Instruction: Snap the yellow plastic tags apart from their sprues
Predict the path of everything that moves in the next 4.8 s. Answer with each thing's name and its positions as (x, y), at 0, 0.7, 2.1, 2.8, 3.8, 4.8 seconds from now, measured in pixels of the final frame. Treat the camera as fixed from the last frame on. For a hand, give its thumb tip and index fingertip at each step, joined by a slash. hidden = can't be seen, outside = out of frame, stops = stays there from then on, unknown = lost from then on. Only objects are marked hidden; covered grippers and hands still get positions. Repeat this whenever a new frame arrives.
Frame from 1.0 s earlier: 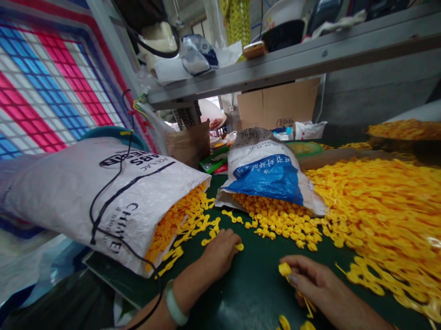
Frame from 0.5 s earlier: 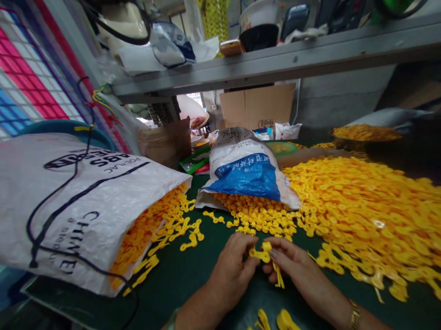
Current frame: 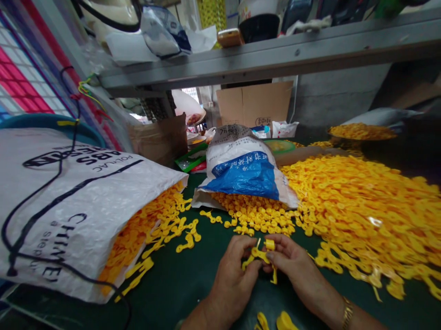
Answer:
yellow plastic tag with wheel: (272, 258) (267, 261) (263, 270) (260, 282) (257, 283) hidden
yellow plastic tag: (254, 257) (253, 251) (261, 272) (258, 279) (257, 283) hidden
yellow plastic tag: hidden hidden hidden hidden (308, 263) (288, 258)
left hand: (257, 263)/(257, 246) (245, 245)/(246, 239) (261, 261)/(270, 253) (257, 295)/(264, 287) (241, 233)/(245, 232) (278, 265)/(288, 254)
right hand: (265, 251)/(265, 240) (269, 269)/(260, 254) (266, 263)/(257, 254) (308, 261)/(307, 253) (321, 264)/(310, 250) (291, 242)/(289, 246)

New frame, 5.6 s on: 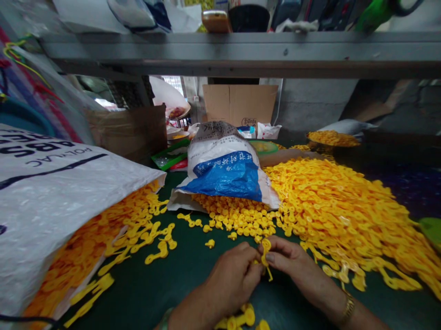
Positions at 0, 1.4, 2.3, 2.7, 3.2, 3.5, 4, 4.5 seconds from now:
yellow plastic tag: (265, 257) (264, 263) (263, 271) (257, 257) (267, 282) (265, 276) (261, 276) (254, 251)
small yellow plastic wheel: (256, 263) (251, 247) (257, 252) (255, 253) (258, 270) (256, 264) (252, 269) (247, 242)
yellow plastic tag: (189, 220) (189, 220) (189, 220) (189, 220) (189, 220) (189, 220) (185, 223) (234, 275)
left hand: (261, 265)/(263, 271) (250, 248)/(254, 243) (257, 256)/(262, 253) (255, 256)/(262, 253) (232, 258)/(241, 254) (178, 225)/(188, 218) (180, 227)/(183, 227) (226, 261)/(228, 261)
right hand: (266, 255)/(263, 257) (262, 259)/(253, 240) (260, 261)/(247, 258) (262, 270)/(248, 250) (260, 270)/(252, 267) (258, 267)/(253, 260) (254, 273)/(249, 267) (253, 249)/(245, 239)

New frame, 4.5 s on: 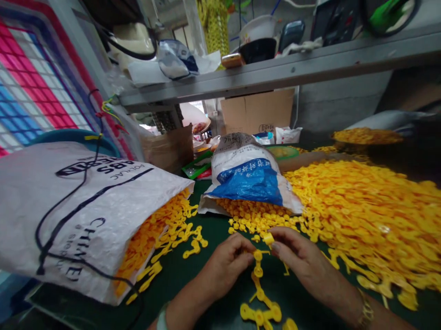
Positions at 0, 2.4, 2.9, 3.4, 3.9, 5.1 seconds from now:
yellow plastic tag: (277, 250) (284, 268) (281, 264) (279, 266) (275, 283) (263, 288)
small yellow plastic wheel: (269, 239) (278, 254) (277, 253) (275, 255) (275, 263) hidden
yellow plastic tag: (258, 266) (254, 260) (269, 271) (268, 272) (272, 288) (263, 288)
left hand: (251, 255)/(253, 256) (266, 257)/(266, 252) (270, 260)/(279, 251) (272, 265)/(282, 254) (273, 276)/(289, 282) (268, 250)/(266, 237)
right hand: (274, 245)/(267, 237) (281, 263)/(279, 251) (283, 259)/(275, 250) (279, 262)/(273, 255) (278, 271)/(271, 262) (326, 263)/(315, 270)

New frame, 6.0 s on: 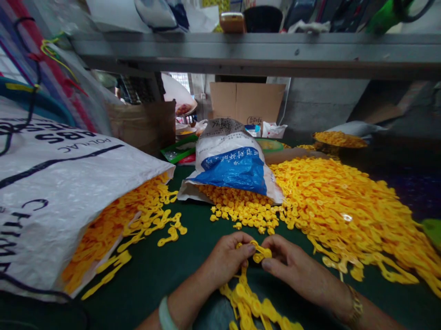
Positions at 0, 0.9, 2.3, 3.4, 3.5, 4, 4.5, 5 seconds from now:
yellow plastic tag: (261, 250) (265, 257) (264, 255) (270, 252) (266, 255) (265, 255) (264, 253) (263, 257)
small yellow plastic wheel: (239, 246) (238, 234) (249, 240) (247, 236) (246, 238) (249, 239) (250, 239) (248, 243)
left hand: (258, 246)/(256, 249) (244, 235)/(248, 234) (252, 245)/(252, 235) (249, 241)/(247, 234) (247, 240)/(246, 234) (249, 241)/(250, 237) (250, 241)/(251, 237) (256, 254)/(250, 241)
right hand: (263, 258)/(261, 256) (261, 245)/(256, 251) (259, 250)/(252, 241) (265, 243)/(261, 235) (263, 247)/(258, 239) (262, 247)/(255, 239) (262, 248)/(256, 242) (259, 253)/(253, 248)

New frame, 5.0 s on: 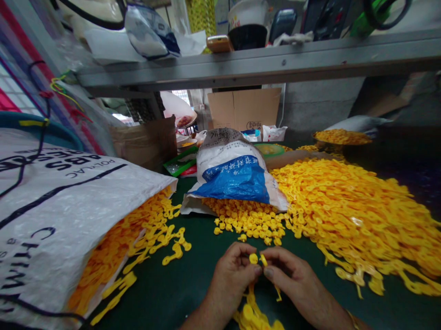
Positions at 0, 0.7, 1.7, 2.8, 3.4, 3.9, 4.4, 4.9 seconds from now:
yellow plastic tag: (270, 274) (271, 271) (269, 269) (261, 260) (282, 275) (251, 284) (264, 279) (260, 269)
small yellow plastic wheel: (254, 258) (255, 255) (258, 257) (258, 257) (274, 258) (245, 269) (258, 260) (260, 265)
yellow plastic tag: (172, 254) (172, 254) (172, 254) (172, 254) (172, 254) (203, 263) (246, 264) (253, 265)
left hand: (263, 270)/(256, 256) (257, 258)/(256, 247) (261, 262)/(259, 256) (260, 261)/(263, 255) (204, 266)/(211, 259) (197, 274)/(200, 276) (246, 265)/(239, 247) (249, 257)/(252, 257)
right hand: (265, 269)/(259, 264) (267, 262)/(259, 255) (265, 261)/(258, 260) (266, 270)/(253, 254) (274, 263)/(268, 252) (248, 277)/(238, 261) (260, 267)/(251, 258) (259, 272)/(255, 273)

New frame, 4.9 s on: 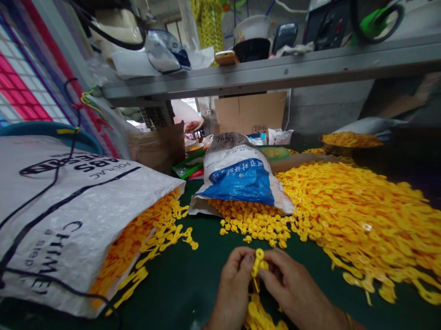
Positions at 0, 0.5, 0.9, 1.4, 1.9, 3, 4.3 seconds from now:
yellow plastic tag: (265, 269) (273, 273) (266, 271) (263, 278) (230, 308) hidden hidden
small yellow plastic wheel: (264, 265) (268, 256) (262, 260) (260, 265) hidden hidden hidden
yellow plastic tag: (257, 265) (253, 271) (254, 275) (256, 281) (228, 308) hidden hidden
yellow plastic tag: hidden hidden hidden hidden hidden (290, 254) (290, 271)
left hand: (253, 256)/(257, 257) (256, 262)/(261, 256) (256, 262)/(266, 259) (258, 272)/(273, 275) (227, 280)/(235, 278) (270, 250)/(266, 242) (273, 260)/(271, 249)
right hand: (264, 271)/(259, 272) (271, 261)/(263, 250) (266, 268)/(257, 262) (265, 274)/(256, 271) unknown

